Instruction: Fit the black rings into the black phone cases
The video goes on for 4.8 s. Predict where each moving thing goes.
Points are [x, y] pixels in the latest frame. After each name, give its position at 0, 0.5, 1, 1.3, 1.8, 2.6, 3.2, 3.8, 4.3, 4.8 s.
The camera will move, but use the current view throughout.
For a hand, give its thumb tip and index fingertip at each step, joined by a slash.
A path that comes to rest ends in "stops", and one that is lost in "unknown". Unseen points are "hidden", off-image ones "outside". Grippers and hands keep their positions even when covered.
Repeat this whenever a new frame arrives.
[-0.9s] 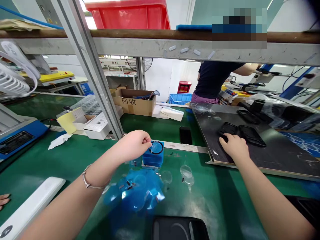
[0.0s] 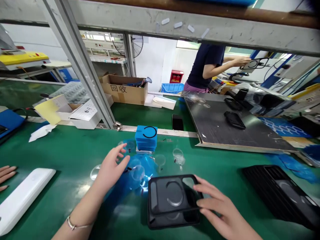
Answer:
black phone case: [175, 193] [173, 206] [171, 207] [171, 207] [171, 207] [171, 207] [171, 207] [171, 207] [171, 207] [175, 211]
black ring: [149, 132] [149, 132] [149, 132] [165, 156] [168, 175] [173, 205] [171, 207] [172, 208] stops
stack of black phone cases: [173, 217] [173, 217] [173, 217] [173, 217] [173, 217] [173, 217] [173, 217] [173, 217] [173, 217] [175, 196]
blue backing film: [146, 133] [146, 133] [147, 132] [161, 156] [164, 204] hidden hidden hidden hidden hidden
left hand: [129, 155]/[128, 144] [141, 128]/[140, 127] [144, 127]/[146, 129] [151, 146]/[149, 156] [168, 187]/[164, 193] [156, 215]/[159, 178] [161, 235]/[165, 201] [161, 233]/[166, 202] [141, 210]/[142, 186] [150, 209]/[152, 185]
right hand: [203, 206]/[197, 206] [198, 228]/[194, 226] [197, 206]/[191, 202] [185, 179]/[183, 166] [179, 197]/[163, 192] [184, 196]/[184, 191] [181, 199]/[186, 204] [185, 225]/[174, 214] [197, 203]/[192, 186] [196, 207]/[196, 183]

